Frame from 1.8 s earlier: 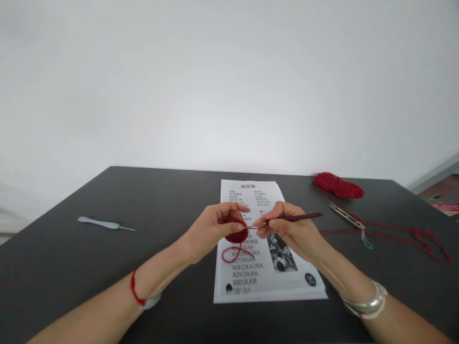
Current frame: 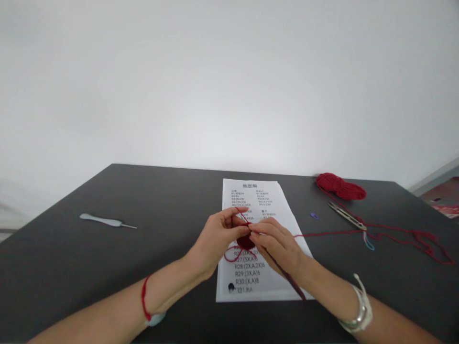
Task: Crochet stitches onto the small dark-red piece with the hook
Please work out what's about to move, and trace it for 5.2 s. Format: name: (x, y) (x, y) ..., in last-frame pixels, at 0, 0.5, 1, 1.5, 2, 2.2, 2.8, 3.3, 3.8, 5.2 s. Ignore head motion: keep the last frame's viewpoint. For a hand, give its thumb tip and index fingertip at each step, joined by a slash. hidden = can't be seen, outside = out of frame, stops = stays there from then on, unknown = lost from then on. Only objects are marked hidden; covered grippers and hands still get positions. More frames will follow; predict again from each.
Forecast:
crochet hook with dark red-brown handle: (277, 264) (281, 266) (291, 243) (286, 223) (290, 248) (297, 239) (301, 238) (290, 225) (294, 229) (284, 262)
small dark-red crocheted piece: (246, 239) (244, 229) (242, 226) (249, 232) (252, 240) (244, 234) (237, 239) (250, 238) (247, 236) (248, 232)
left hand: (255, 228)/(250, 211) (249, 219)/(247, 202) (241, 221)/(241, 224) (249, 222)/(249, 222) (255, 229)/(254, 207) (252, 225)/(250, 205) (247, 234)/(254, 215) (255, 230)/(255, 213) (254, 227)/(251, 208) (253, 222)/(247, 200)
right hand: (257, 240)/(247, 247) (259, 240)/(251, 245) (263, 230)/(262, 233) (267, 221)/(270, 223) (263, 233)/(260, 238) (266, 230)/(268, 232) (270, 238)/(273, 238) (271, 224)/(274, 224) (269, 227)/(274, 226) (261, 239)/(253, 242)

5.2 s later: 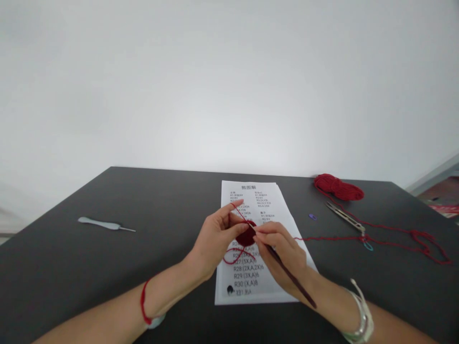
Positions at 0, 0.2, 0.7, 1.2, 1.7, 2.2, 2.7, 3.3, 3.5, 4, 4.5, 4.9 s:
crochet hook with dark red-brown handle: (281, 264) (284, 258) (288, 251) (274, 271) (295, 239) (297, 239) (283, 226) (283, 230) (285, 232) (283, 232) (282, 233) (285, 236)
small dark-red crocheted piece: (246, 234) (244, 231) (240, 231) (248, 240) (241, 236) (235, 243) (244, 234) (255, 242) stops
left hand: (251, 224)/(245, 202) (245, 223)/(242, 200) (239, 222)/(242, 225) (257, 231)/(252, 209) (249, 227)/(250, 208) (246, 237)/(253, 217) (252, 229)/(252, 211) (259, 236)/(254, 212) (257, 236)/(256, 218) stops
right hand: (259, 241)/(251, 245) (261, 236)/(259, 241) (263, 237)/(262, 243) (256, 245)/(248, 245) (268, 232)/(270, 233) (271, 237)/(276, 238) (267, 223)/(271, 225) (260, 232)/(263, 229) (262, 235)/(267, 230) (262, 238)/(268, 233) (260, 239)/(266, 234) (260, 238)/(265, 239)

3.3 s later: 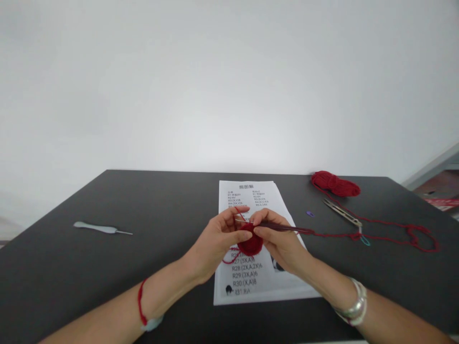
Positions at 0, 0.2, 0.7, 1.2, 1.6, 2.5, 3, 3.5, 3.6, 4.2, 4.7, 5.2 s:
crochet hook with dark red-brown handle: (277, 226) (279, 228) (277, 229) (276, 230) (279, 233) (289, 234) (280, 254) (282, 249) (282, 247) (282, 250) (279, 250) (276, 255)
small dark-red crocheted piece: (250, 240) (252, 241) (252, 243) (249, 243) (249, 242) (242, 232) (242, 229) (242, 231) (241, 231) (242, 232) (241, 230) (246, 239)
left hand: (254, 233)/(249, 210) (251, 233)/(251, 216) (252, 236)/(253, 217) (252, 234)/(252, 215) (252, 235)/(253, 215) (244, 222)/(239, 204) (243, 221)/(238, 206) (243, 222)/(237, 208) (243, 222)/(238, 208) (243, 223)/(239, 210) (242, 222)/(239, 208) (251, 228)/(244, 208)
right hand: (254, 229)/(258, 226) (256, 232)/(261, 227) (256, 235)/(262, 230) (254, 236)/(261, 231) (254, 235)/(260, 236) (261, 229)/(266, 230) (255, 235)/(255, 242) (257, 232)/(259, 238) (257, 233)/(260, 239) (256, 236)/(257, 241) (255, 233)/(254, 237) (252, 235)/(252, 244)

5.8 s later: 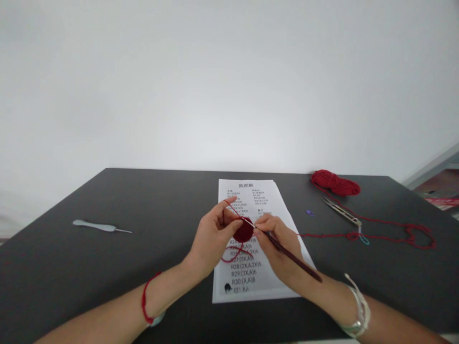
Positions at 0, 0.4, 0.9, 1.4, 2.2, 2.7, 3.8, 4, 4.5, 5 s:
crochet hook with dark red-brown handle: (281, 248) (284, 236) (283, 221) (278, 223) (278, 220) (284, 223) (272, 221) (277, 221) (273, 222) (280, 221)
small dark-red crocheted piece: (243, 230) (238, 228) (241, 230) (246, 237) (237, 229) (235, 228) (245, 237) (243, 238) (245, 239) (237, 235)
left hand: (244, 219)/(238, 199) (236, 219)/(237, 220) (242, 221)/(242, 219) (252, 226)/(247, 207) (244, 221)/(244, 201) (239, 221)/(239, 223) (250, 229)/(247, 208) (249, 229)/(244, 202) (250, 232)/(248, 209) (245, 225)/(245, 218)
right hand: (256, 231)/(256, 235) (257, 225)/(260, 231) (261, 221)/(267, 224) (258, 219)/(264, 223) (263, 216)/(271, 222) stops

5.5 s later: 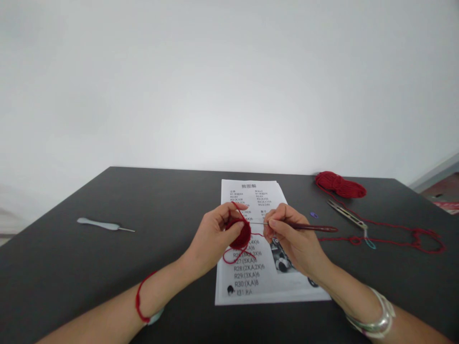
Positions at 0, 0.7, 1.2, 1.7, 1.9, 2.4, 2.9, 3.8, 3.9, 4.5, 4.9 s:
crochet hook with dark red-brown handle: (293, 226) (289, 264) (282, 227) (297, 244) (297, 245) (290, 261) (275, 273) (287, 241) (289, 246) (293, 252) (287, 222)
left hand: (245, 225)/(249, 214) (250, 225)/(246, 198) (251, 229)/(238, 189) (250, 229)/(239, 193) (250, 228)/(239, 194) (244, 229)/(242, 196) (245, 229)/(243, 199) (250, 222)/(233, 189) (247, 221)/(231, 189) (241, 222)/(240, 190) (243, 222)/(242, 194)
right hand: (268, 221)/(275, 227) (260, 240)/(260, 244) (266, 223)/(272, 227) (265, 231)/(270, 237) (265, 232)/(271, 239) (260, 238)/(260, 248) (253, 240)/(251, 252) (261, 229)/(263, 233) (262, 231)/(264, 236) (262, 233)/(264, 240) (267, 223)/(274, 225)

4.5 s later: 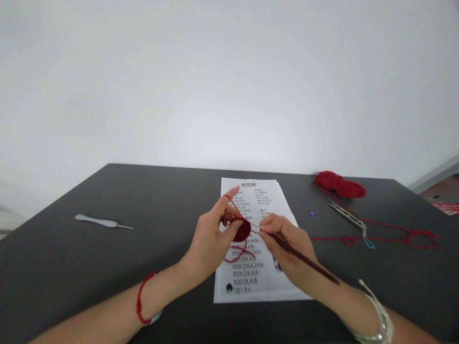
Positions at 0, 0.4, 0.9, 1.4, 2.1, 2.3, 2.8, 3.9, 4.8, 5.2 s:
crochet hook with dark red-brown handle: (293, 251) (288, 221) (283, 221) (284, 221) (298, 230) (297, 229) (281, 221) (289, 225) stops
small dark-red crocheted piece: (242, 230) (245, 231) (245, 233) (242, 235) (231, 243) (230, 244) (246, 233) (257, 239) stops
left hand: (241, 221)/(240, 189) (242, 220)/(242, 192) (251, 224)/(242, 194) (252, 227)/(244, 192) (241, 239)/(258, 206) (240, 244)/(259, 211) (252, 226)/(249, 199) (256, 231)/(252, 200) stops
right hand: (262, 232)/(264, 239) (267, 222)/(274, 224) (265, 216)/(273, 222) (268, 216)/(276, 222) (272, 234)/(278, 232) (274, 233)/(281, 232) (266, 215)/(272, 220) (264, 230)/(273, 224) stops

